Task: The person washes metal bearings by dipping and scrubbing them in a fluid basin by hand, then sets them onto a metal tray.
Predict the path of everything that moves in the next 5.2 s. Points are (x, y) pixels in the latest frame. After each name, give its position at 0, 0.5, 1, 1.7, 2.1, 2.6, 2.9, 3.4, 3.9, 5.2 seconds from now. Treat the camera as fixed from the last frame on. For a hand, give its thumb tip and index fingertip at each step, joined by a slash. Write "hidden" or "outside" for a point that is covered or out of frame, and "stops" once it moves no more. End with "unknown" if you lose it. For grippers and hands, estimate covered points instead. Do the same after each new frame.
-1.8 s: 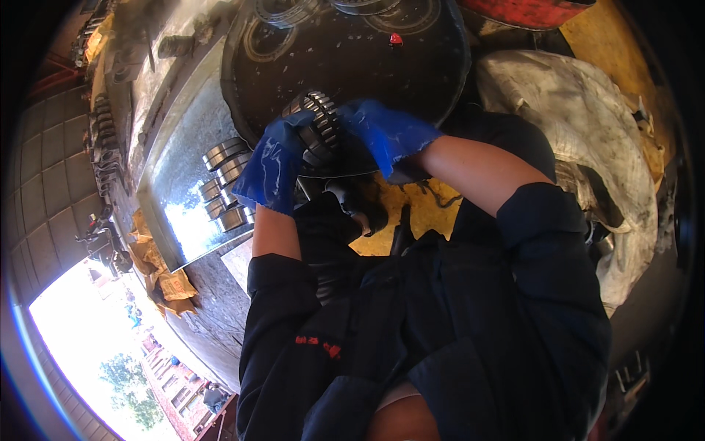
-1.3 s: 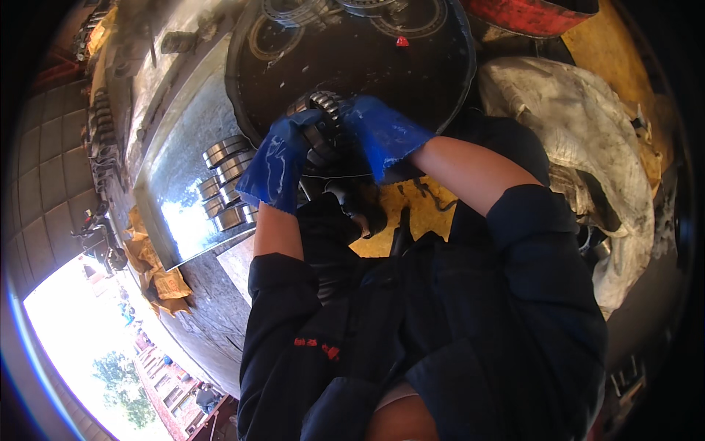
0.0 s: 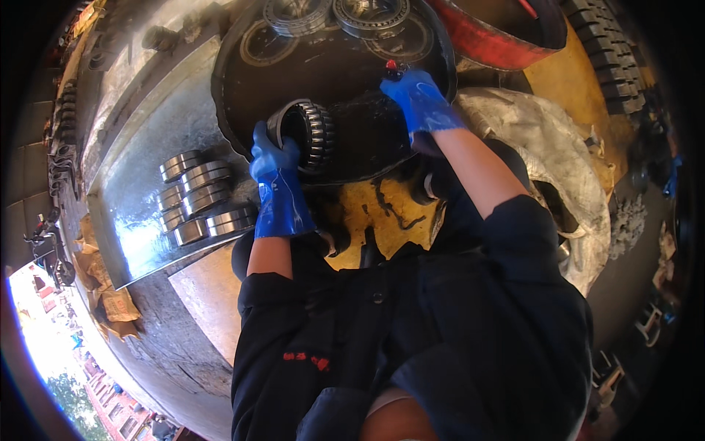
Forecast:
small red-handled brush: (392, 68) (375, 64) (376, 75) (419, 61) (355, 67) stops
left hand: (287, 140)/(257, 125) (284, 142)/(257, 129) (286, 140)/(257, 124) (284, 139)/(257, 124) (283, 140)/(256, 128) (298, 134)/(271, 121) (290, 138)/(267, 124) (290, 138)/(266, 123) (290, 140)/(266, 125) (290, 137)/(264, 129)
right hand: (387, 91)/(392, 83) (365, 75)/(369, 71) (345, 73)/(341, 75) (386, 56)/(383, 62) (328, 96)/(340, 80) (302, 105)/(301, 110) (315, 148)/(336, 122) (310, 122)/(316, 110) (315, 119)/(316, 106) (301, 139)/(323, 111)

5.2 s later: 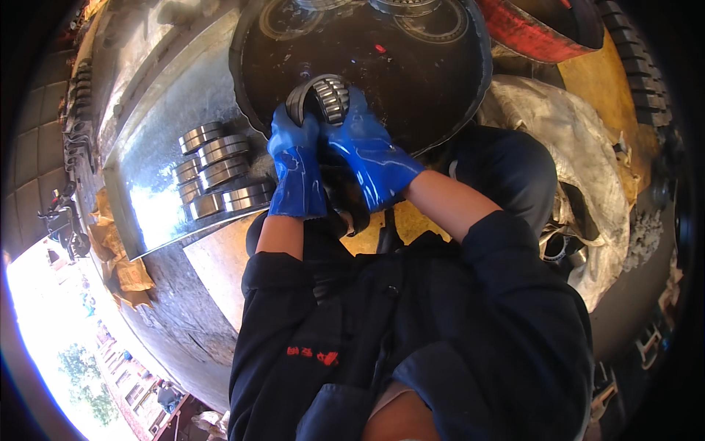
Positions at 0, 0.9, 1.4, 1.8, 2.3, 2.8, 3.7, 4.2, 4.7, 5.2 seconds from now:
right hand: (321, 119)/(344, 90) (319, 125)/(322, 105) (322, 118)/(344, 95) (321, 122)/(324, 109) (318, 117)/(329, 99) (323, 137)/(351, 109) (332, 142)/(363, 105) (323, 104)/(322, 102) (322, 122)/(352, 89) (325, 136)/(352, 102)

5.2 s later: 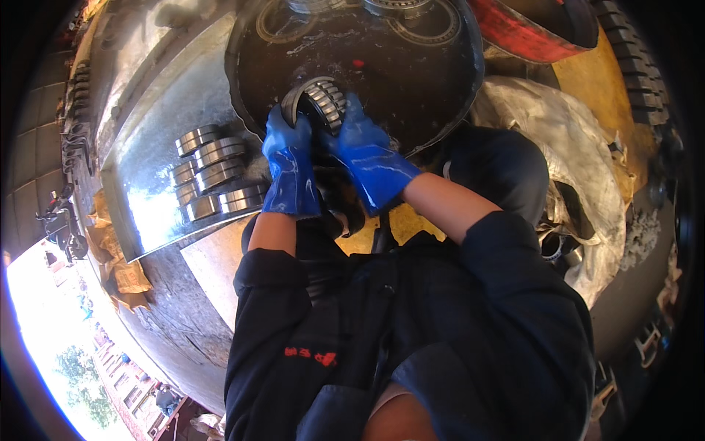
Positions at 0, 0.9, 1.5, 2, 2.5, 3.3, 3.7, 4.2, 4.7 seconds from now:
right hand: (324, 135)/(351, 102) (330, 139)/(360, 106) (319, 107)/(326, 85) (321, 120)/(345, 87) (329, 131)/(351, 97) (328, 134)/(357, 98) (322, 112)/(328, 89) (331, 136)/(359, 100) (319, 109)/(313, 99)

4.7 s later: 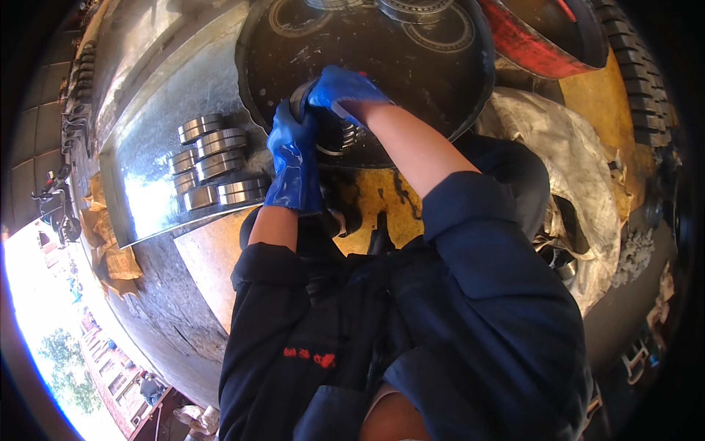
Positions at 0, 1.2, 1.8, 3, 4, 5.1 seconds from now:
left hand: (308, 111)/(284, 102) (307, 113)/(285, 102) (309, 103)/(290, 98) (314, 96)/(311, 88) (317, 84)/(325, 93) (337, 94)/(317, 91)
right hand: (323, 107)/(318, 96) (352, 142)/(364, 129) (363, 124)/(358, 120) (318, 141)/(324, 122) (331, 97)/(320, 105) (339, 143)/(329, 129)

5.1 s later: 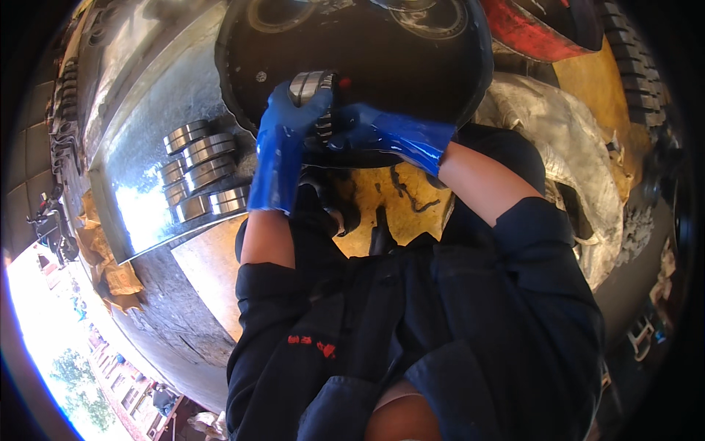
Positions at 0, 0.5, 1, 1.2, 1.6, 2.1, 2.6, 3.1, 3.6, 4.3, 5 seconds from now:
steel roller bearing: (313, 105) (320, 100) (316, 108) (317, 107) (317, 108) (321, 108) (319, 111) (324, 102) (320, 108) (330, 97) (320, 98)
left hand: (327, 91)/(305, 89) (316, 88)/(295, 86) (314, 89)/(290, 89) (313, 89)/(289, 91) (307, 92)/(291, 97) (318, 86)/(304, 94) (304, 88)/(305, 101) (277, 91)/(313, 94) (277, 91)/(315, 88) (351, 101)/(298, 86) (324, 106)/(290, 92)
right hand: (333, 143)/(321, 128) (331, 147)/(318, 138) (334, 147)/(320, 140) (333, 148)/(321, 141) (329, 152)/(322, 145) (325, 134)/(322, 120) (313, 90)/(313, 91) (326, 132)/(323, 114) (335, 145)/(324, 123) (356, 137)/(349, 129) (314, 123)/(310, 122)

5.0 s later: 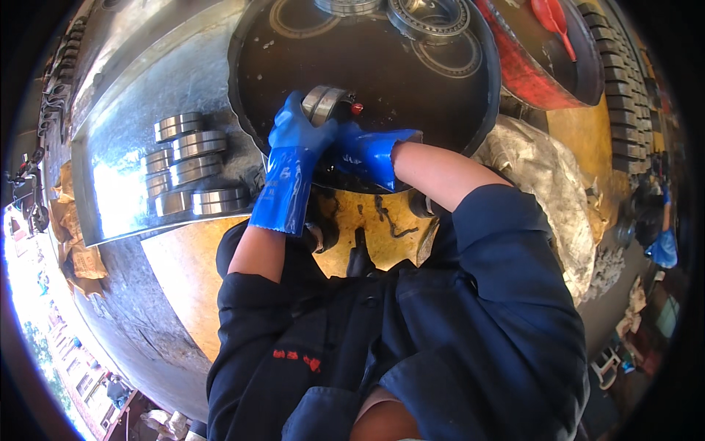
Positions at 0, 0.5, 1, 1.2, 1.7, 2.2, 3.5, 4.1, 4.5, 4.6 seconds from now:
right hand: (316, 136)/(311, 134) (316, 130)/(305, 121) (325, 125)/(307, 120) (314, 132)/(299, 124) (323, 136)/(307, 127) (325, 133)/(310, 122) (331, 127)/(316, 120) (327, 127)/(314, 120) (315, 130)/(301, 124) (322, 126)/(307, 120)

